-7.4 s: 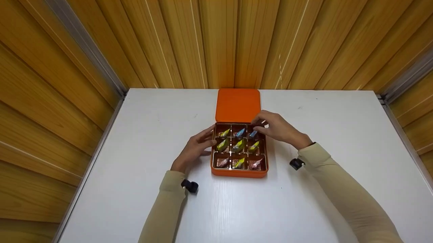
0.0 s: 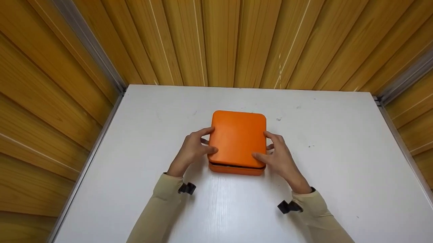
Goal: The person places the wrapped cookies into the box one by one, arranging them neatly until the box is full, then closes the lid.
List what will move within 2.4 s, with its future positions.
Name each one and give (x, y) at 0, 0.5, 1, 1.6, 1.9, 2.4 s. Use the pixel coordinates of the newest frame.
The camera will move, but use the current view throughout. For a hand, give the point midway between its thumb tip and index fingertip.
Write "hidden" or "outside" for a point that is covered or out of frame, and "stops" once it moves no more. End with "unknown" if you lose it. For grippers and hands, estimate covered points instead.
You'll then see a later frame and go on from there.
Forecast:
left hand: (219, 140) (221, 145) (221, 146) (221, 146) (221, 137) (220, 123)
right hand: (263, 144) (262, 147) (262, 149) (261, 149) (262, 141) (263, 127)

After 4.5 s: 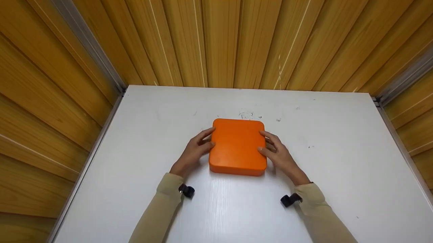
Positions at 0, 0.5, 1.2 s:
left hand: (219, 137) (218, 152) (218, 152)
right hand: (263, 141) (262, 155) (262, 155)

